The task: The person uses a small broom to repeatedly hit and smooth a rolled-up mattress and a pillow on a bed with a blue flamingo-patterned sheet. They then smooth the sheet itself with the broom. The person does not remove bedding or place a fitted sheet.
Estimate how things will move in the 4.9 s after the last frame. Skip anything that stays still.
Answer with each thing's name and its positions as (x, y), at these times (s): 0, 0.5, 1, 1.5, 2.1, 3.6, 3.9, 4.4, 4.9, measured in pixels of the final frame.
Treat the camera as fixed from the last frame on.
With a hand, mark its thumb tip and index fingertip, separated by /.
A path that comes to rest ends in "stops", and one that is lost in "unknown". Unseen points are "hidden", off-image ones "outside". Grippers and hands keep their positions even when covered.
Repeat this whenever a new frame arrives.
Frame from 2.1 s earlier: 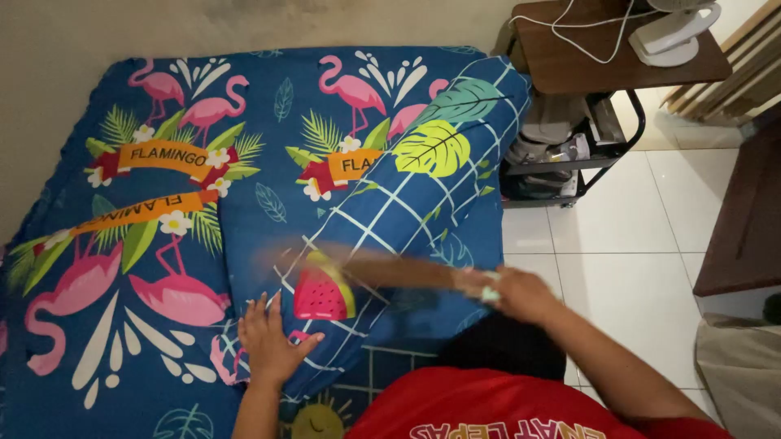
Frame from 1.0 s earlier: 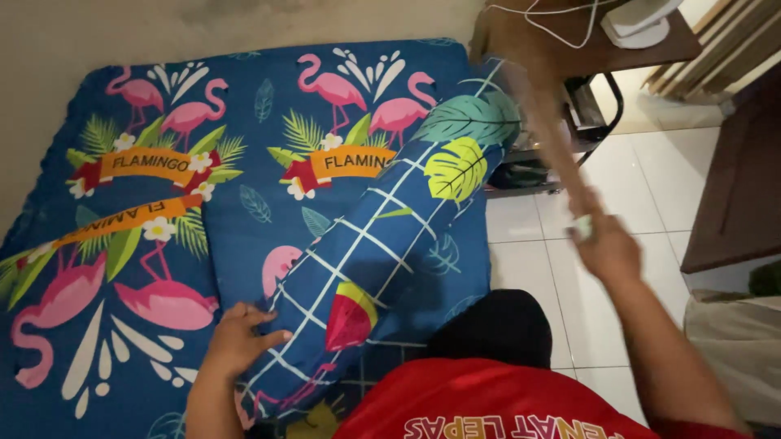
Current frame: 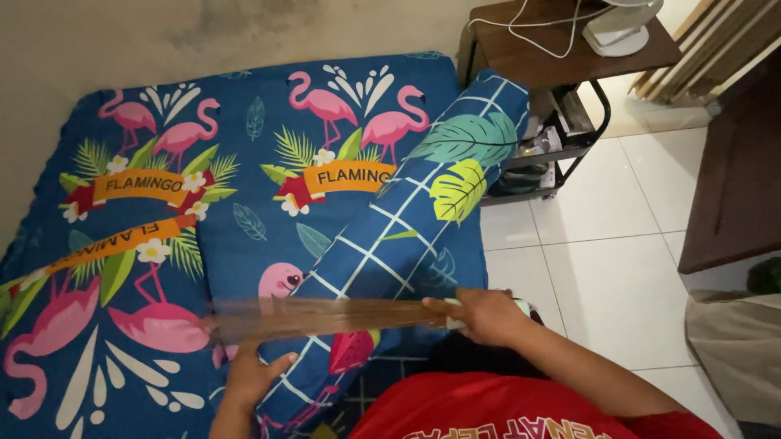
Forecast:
brown stick broom with mint handle: (360, 315) (522, 149) (411, 251) (347, 323) (529, 160) (529, 125) (389, 171) (428, 197) (449, 244)
blue grid-patterned bolster pillow: (390, 238) (388, 243) (389, 236) (390, 234) (390, 242) (404, 248) (408, 246) (460, 254) (501, 283)
left hand: (294, 355)/(270, 329) (292, 351)/(272, 317) (289, 345)/(272, 314) (284, 346)/(266, 316) (292, 347)/(273, 314) (305, 372)/(283, 318) (304, 333)/(295, 312) (353, 395)/(325, 365) (366, 418)/(338, 376)
right hand: (459, 330)/(426, 298) (531, 237)/(547, 227) (500, 277)/(490, 263) (449, 321)/(405, 300) (550, 237)/(568, 237) (572, 214)/(586, 177) (484, 214)/(468, 182) (521, 251)/(518, 232) (575, 295)/(564, 265)

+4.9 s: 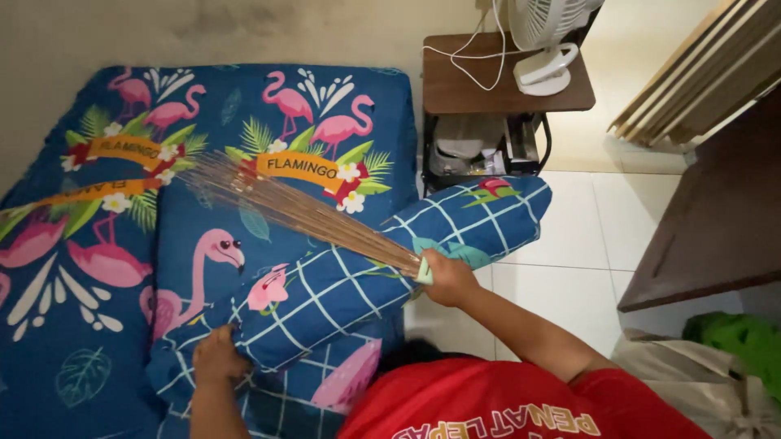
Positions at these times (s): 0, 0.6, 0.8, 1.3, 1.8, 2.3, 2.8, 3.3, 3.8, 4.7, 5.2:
brown stick broom with mint handle: (325, 224) (208, 195) (255, 197) (291, 391) (293, 319) (365, 253) outside (372, 238) (294, 374) (349, 272) (268, 393)
blue grid-patterned bolster pillow: (378, 268) (304, 301) (282, 298) (271, 305) (261, 322) (270, 328) (283, 317) (275, 329) (285, 342) (275, 328) (275, 314)
left hand: (245, 360)/(233, 323) outside outside outside outside outside outside outside outside outside outside
right hand: (422, 284)/(423, 258) (358, 259)/(352, 228) (349, 273)/(344, 230) (375, 361)/(356, 349) (371, 351)/(368, 327) (421, 304)/(430, 284) (369, 433)/(368, 429) (411, 300)/(416, 294) (387, 372)/(384, 369) (410, 321)/(418, 290) (356, 374)/(343, 345)

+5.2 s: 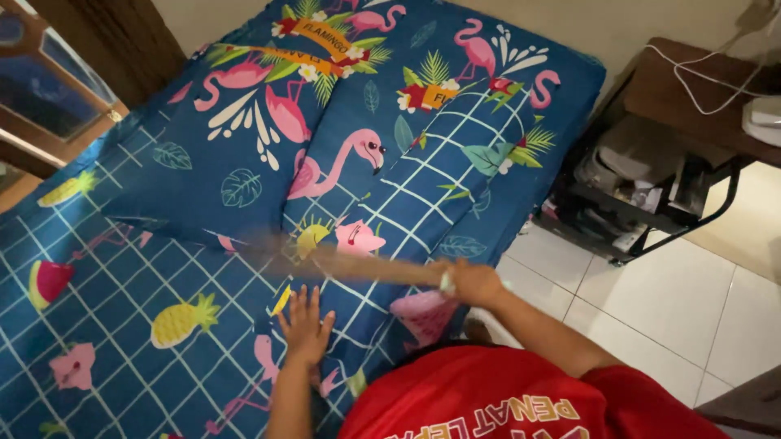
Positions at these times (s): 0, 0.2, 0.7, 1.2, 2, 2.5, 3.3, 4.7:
brown stick broom with mint handle: (366, 267) (489, 176) (357, 254) (503, 104) (509, 48) (409, 84) outside (387, 204)
blue grid-patterned bolster pillow: (403, 207) (408, 211) (417, 201) (418, 211) (424, 208) (418, 211) (406, 161) (404, 153)
left hand: (332, 312)/(315, 287) (337, 316)/(320, 290) (344, 294)/(323, 274) (359, 308)/(333, 287) (334, 288)/(326, 287) (308, 292)/(288, 282) (313, 303)/(309, 319) (364, 268)/(322, 279)
right hand: (445, 292)/(443, 264) (531, 222)/(535, 209) (437, 264)/(417, 241) (523, 169)/(536, 159) (530, 119)/(552, 103) (470, 119)/(469, 111) (468, 62)/(477, 40) (460, 187)/(441, 178)

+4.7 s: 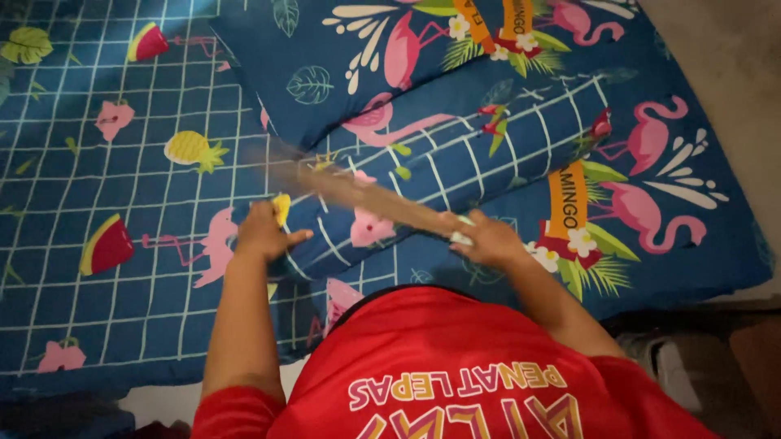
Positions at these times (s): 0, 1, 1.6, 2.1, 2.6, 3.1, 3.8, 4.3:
brown stick broom with mint handle: (378, 201) (594, 134) (393, 202) (454, 167) (562, 139) (387, 201) (379, 219) (499, 149)
blue grid-patterned bolster pillow: (442, 171) (445, 184) stops
left hand: (311, 234)/(277, 212) (318, 253)/(288, 210) stops
right hand: (454, 246)/(449, 222) (571, 203)/(602, 180) (460, 242)/(462, 238) (466, 226)/(487, 212) (528, 206)/(548, 197) (456, 255)/(450, 220) (453, 257)/(437, 228) (510, 214)/(524, 199)

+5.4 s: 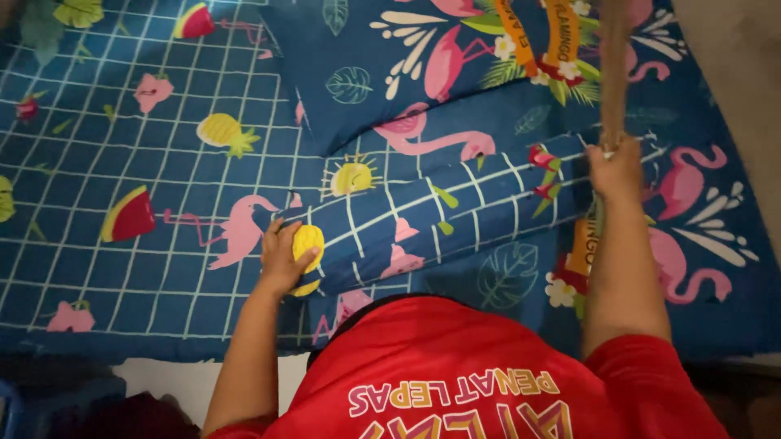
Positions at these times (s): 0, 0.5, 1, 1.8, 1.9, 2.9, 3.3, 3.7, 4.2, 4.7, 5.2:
brown stick broom with mint handle: (614, 73) (554, 98) (662, 102) (387, 190) (367, 208) (407, 222) (597, 156) (488, 184) (466, 195) (574, 182) (450, 231)
blue grid-patterned bolster pillow: (464, 213) (464, 220) (438, 177) (440, 195) (441, 197) (454, 204) (454, 202) (455, 200) (458, 202) (454, 211) (449, 213)
left hand: (315, 250)/(299, 224) (300, 260)/(274, 242) (259, 238)/(228, 215) (238, 232)/(230, 221) (239, 229)/(223, 212) (304, 247)/(295, 222) (306, 245)/(296, 221) (306, 247)/(294, 222) (295, 247)/(272, 224) (259, 284)/(232, 266) (265, 295)/(260, 275)
right hand: (589, 146)/(607, 139) (548, 182)/(574, 186) (598, 146)/(629, 148) (445, 250)/(447, 209) (431, 258)/(432, 231) (472, 281)/(479, 250) (576, 226)/(599, 213) (514, 246)/(526, 226) (483, 270)/(491, 247) (528, 260)/(571, 234) (447, 313)/(458, 310)

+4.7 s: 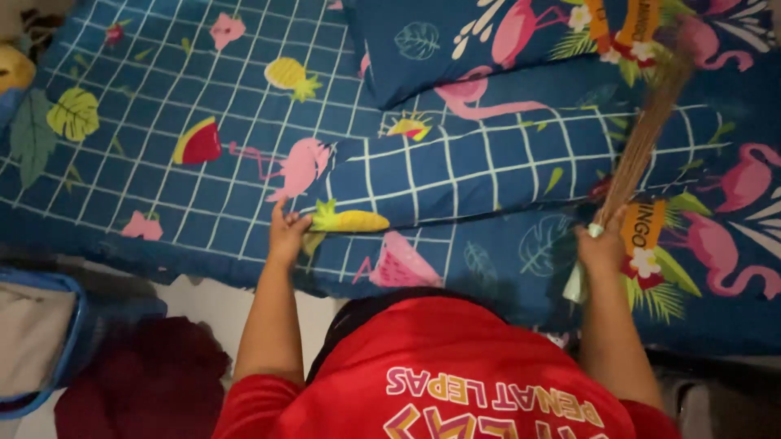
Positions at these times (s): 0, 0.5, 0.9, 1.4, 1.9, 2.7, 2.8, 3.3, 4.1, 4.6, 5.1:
brown stick broom with mint handle: (638, 149) (507, 178) (383, 212) (369, 216) (521, 188) (540, 168) (469, 177) (622, 118) (647, 33) (642, 63) (707, 24)
blue grid-patterned bolster pillow: (506, 168) (505, 165) (498, 164) (493, 167) (490, 164) (504, 156) (505, 159) (506, 163) (517, 157) (518, 175) (523, 125)
left hand: (310, 214)/(286, 195) (315, 225)/(311, 206) (310, 223)/(309, 216) (305, 226)/(302, 221) (300, 228)/(296, 223) (316, 201)/(308, 195) (312, 206)/(302, 192) (298, 217)/(299, 200) (345, 145)/(308, 108) (357, 187)/(340, 184) (351, 171)/(341, 168)
right hand: (574, 225)/(624, 203) (492, 257)/(502, 257) (410, 304)/(422, 265) (392, 314)/(407, 276) (506, 265)/(518, 265) (532, 253)/(546, 239) (497, 271)/(496, 245) (589, 199)/(612, 192) (626, 130)/(651, 100) (614, 168)/(635, 155) (649, 122)/(678, 105)

